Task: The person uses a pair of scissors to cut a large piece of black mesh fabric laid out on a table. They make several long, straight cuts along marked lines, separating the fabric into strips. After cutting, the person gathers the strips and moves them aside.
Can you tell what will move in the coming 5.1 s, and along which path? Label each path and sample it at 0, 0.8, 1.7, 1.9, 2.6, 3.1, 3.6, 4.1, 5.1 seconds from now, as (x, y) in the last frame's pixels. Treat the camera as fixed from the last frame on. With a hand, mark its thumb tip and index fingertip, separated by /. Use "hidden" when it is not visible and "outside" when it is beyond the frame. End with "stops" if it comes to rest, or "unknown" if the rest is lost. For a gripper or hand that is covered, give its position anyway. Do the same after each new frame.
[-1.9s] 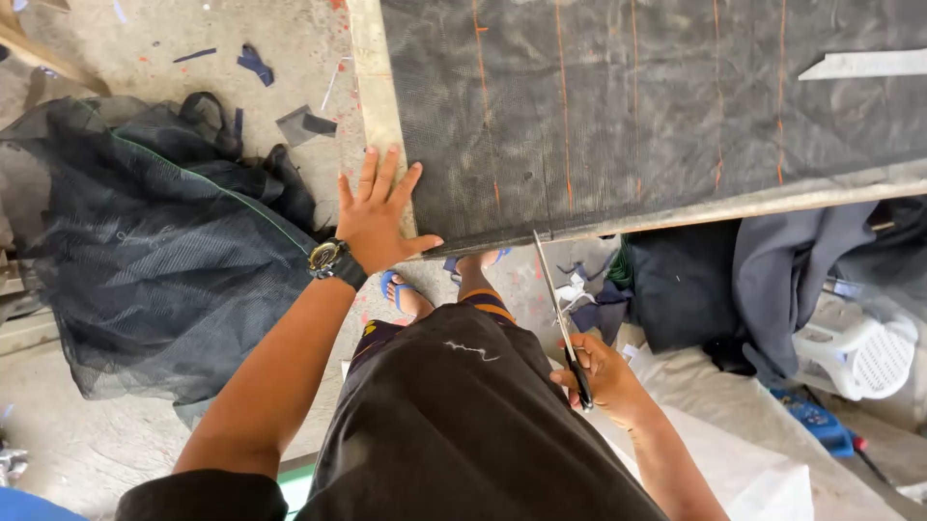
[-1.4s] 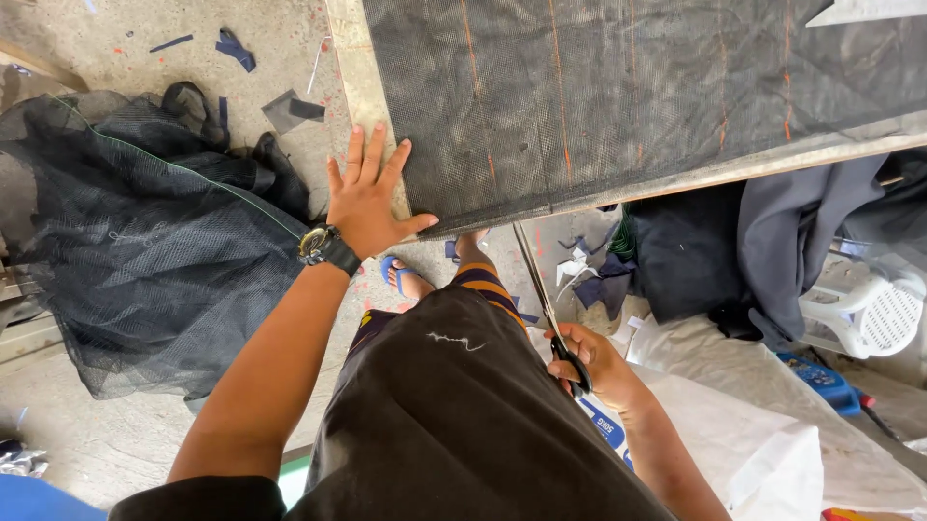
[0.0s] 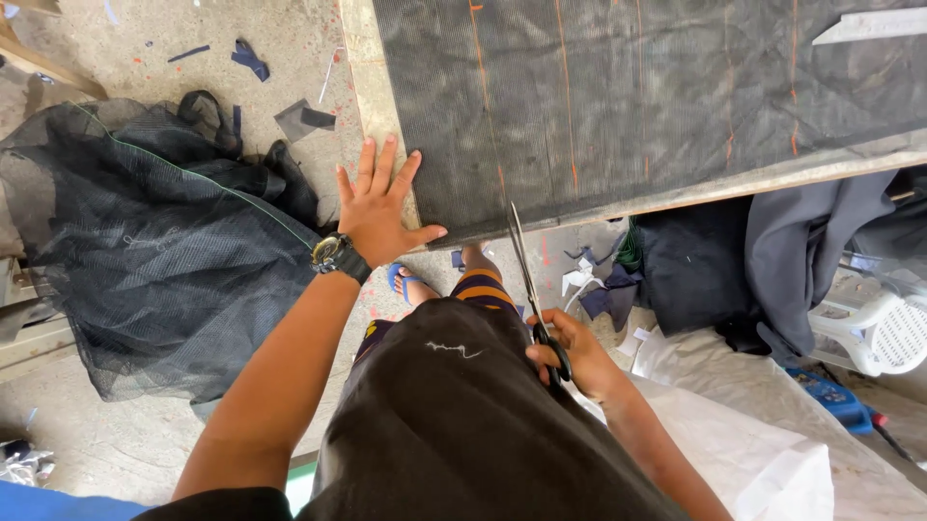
black-handled metal scissors: (533, 300) (518, 258) (513, 217) (507, 185) (499, 152) (493, 111) (485, 58) (478, 7) outside
left hand: (443, 232)/(417, 153) (444, 234)/(418, 155) (445, 232)/(419, 153) (444, 233)/(418, 152) (463, 132)/(444, 77) stops
right hand: (527, 355)/(529, 324) (510, 312)/(514, 286) (496, 263)/(504, 243) (489, 229)/(499, 213) (481, 196)/(490, 180) (475, 158)/(486, 144) (467, 106)/(479, 94) (457, 57)/(471, 50) outside

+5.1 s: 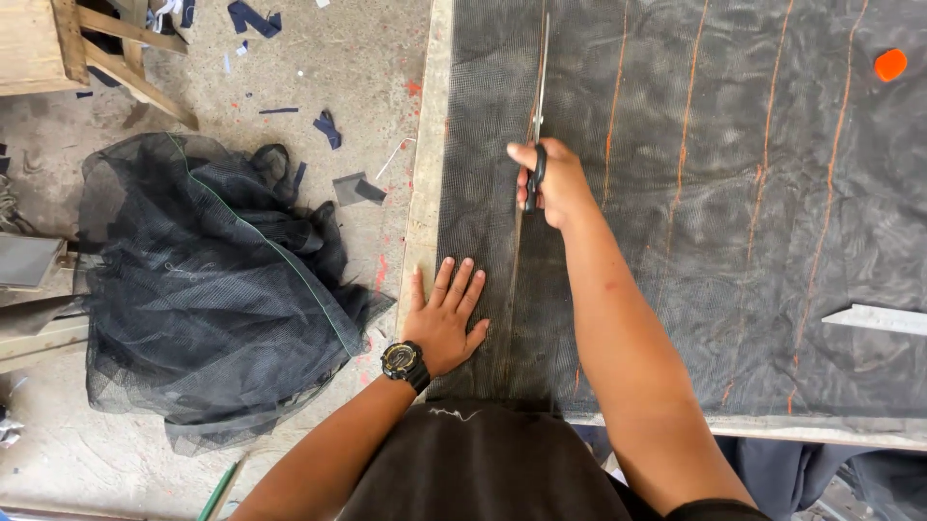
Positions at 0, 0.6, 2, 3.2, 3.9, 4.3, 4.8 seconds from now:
black-handled metal scissors: (539, 120) (538, 69) (561, 202) (651, 497) (576, 469) outside (576, 463)
left hand: (486, 322)/(482, 273) (485, 323)/(482, 272) (487, 326)/(482, 276) (538, 365)/(532, 323) (543, 379)/(535, 325) (542, 378)/(534, 325) (539, 363)/(532, 321)
right hand: (508, 146)/(519, 149) (510, 98)/(524, 100) (547, 257)/(547, 236) outside/(630, 507) outside/(560, 492) outside (556, 517)/(562, 483)

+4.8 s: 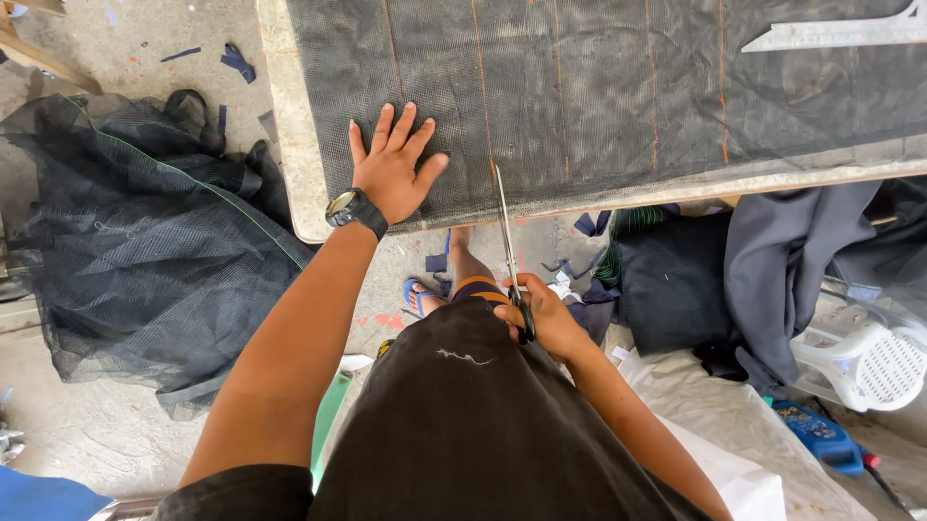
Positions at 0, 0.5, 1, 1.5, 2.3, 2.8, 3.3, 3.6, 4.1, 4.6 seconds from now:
black-handled metal scissors: (511, 259) (512, 264) (507, 259) (501, 229) (497, 190) (493, 153) (486, 115) (481, 75) (473, 22) outside
left hand: (444, 158)/(432, 123) (447, 208)/(429, 124) (446, 207)/(428, 126) (444, 208)/(427, 125) (442, 89)/(430, 46) stops
right hand: (497, 312)/(504, 287) (497, 316)/(505, 291) (489, 307)/(502, 285) (479, 270)/(492, 252) (477, 234)/(489, 220) (471, 199)/(486, 184) (464, 159)/(479, 149) (460, 120)/(474, 111) (452, 67)/(468, 62) (445, 10)/(462, 12)

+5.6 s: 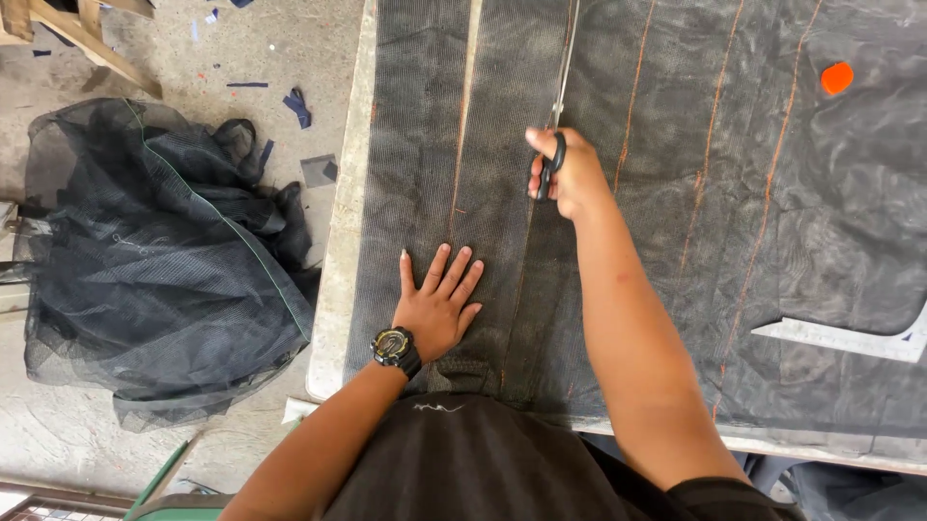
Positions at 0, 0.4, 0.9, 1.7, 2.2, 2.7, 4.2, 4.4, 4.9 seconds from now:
black-handled metal scissors: (558, 109) (561, 80) (569, 40) (572, 82) (638, 408) outside (563, 464) (563, 459) (572, 428)
left hand: (479, 304)/(482, 262) (479, 304)/(481, 261) (481, 305)/(480, 263) (477, 305)/(481, 261) (495, 313)/(493, 274) (520, 403)/(526, 336) (506, 402)/(515, 335) stops
right hand: (525, 129)/(535, 135) (529, 104)/(542, 109) (539, 57)/(546, 70) (543, 108)/(548, 119) (608, 445)/(618, 422) outside (538, 509)/(552, 484) (536, 499)/(549, 475) (545, 466)/(555, 446)

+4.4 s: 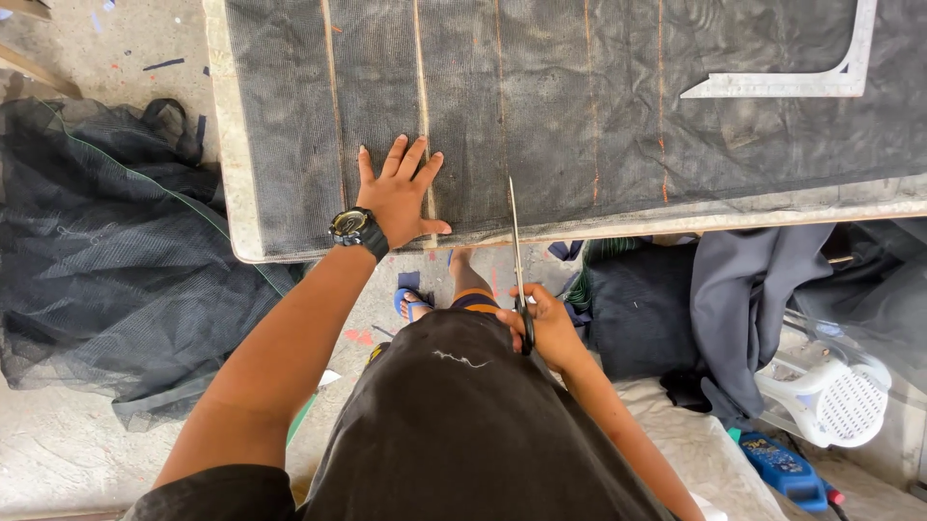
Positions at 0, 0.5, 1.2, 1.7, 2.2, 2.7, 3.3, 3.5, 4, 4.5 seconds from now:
black-handled metal scissors: (519, 271) (516, 232) (515, 209) (512, 167) (509, 122) (505, 58) (498, 1) outside outside outside
left hand: (450, 230)/(438, 157) (450, 229)/(439, 158) (475, 112)/(465, 65) (478, 121)/(463, 70) (477, 121)/(461, 70) (475, 121)/(460, 72) (475, 118)/(459, 70) (475, 117)/(459, 71) (474, 120)/(459, 70) (475, 113)/(458, 63)
right hand: (499, 313)/(511, 295) (496, 274)/(507, 259) (493, 249)/(505, 239) (488, 208)/(501, 199) (486, 161)/(500, 154) (480, 94)/(494, 95) (476, 40)/(490, 43) (476, 17)/(489, 25) outside outside

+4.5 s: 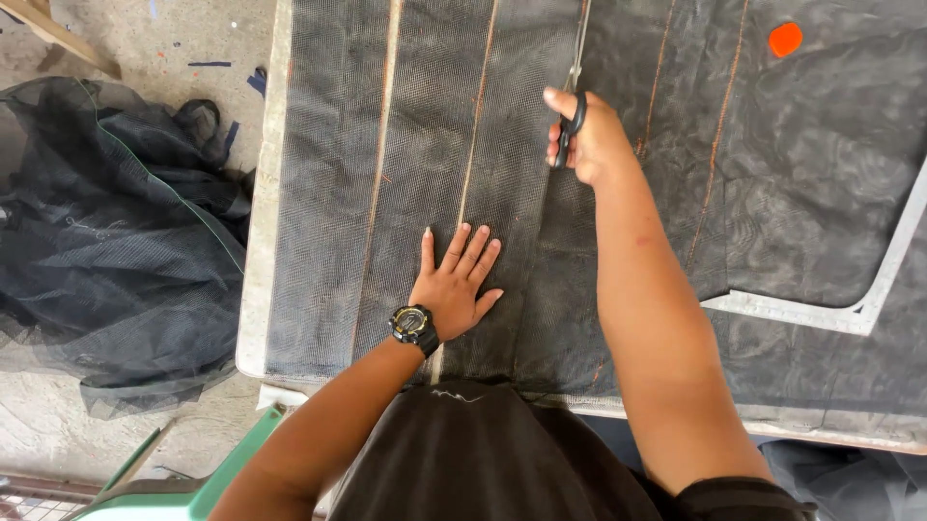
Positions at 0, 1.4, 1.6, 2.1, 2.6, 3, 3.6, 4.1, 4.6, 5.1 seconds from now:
black-handled metal scissors: (575, 74) (573, 32) (573, 36) (634, 239) (614, 419) (619, 500) (605, 486) (600, 481) (599, 460) (602, 457)
left hand: (503, 291)/(498, 240) (500, 292)/(495, 241) (503, 289)/(498, 238) (506, 293)/(501, 244) (523, 312)/(521, 262) (537, 386)/(538, 316) (519, 369)/(529, 306) (527, 381)/(531, 311) (521, 377)/(530, 308) unknown
right hand: (546, 92)/(553, 102) (548, 7)/(553, 16) (547, 21)/(568, 26) (586, 283)/(609, 260) (580, 460)/(597, 435) outside/(603, 518) outside/(589, 499) outside/(586, 500) (577, 504)/(581, 476) (580, 502)/(583, 473)

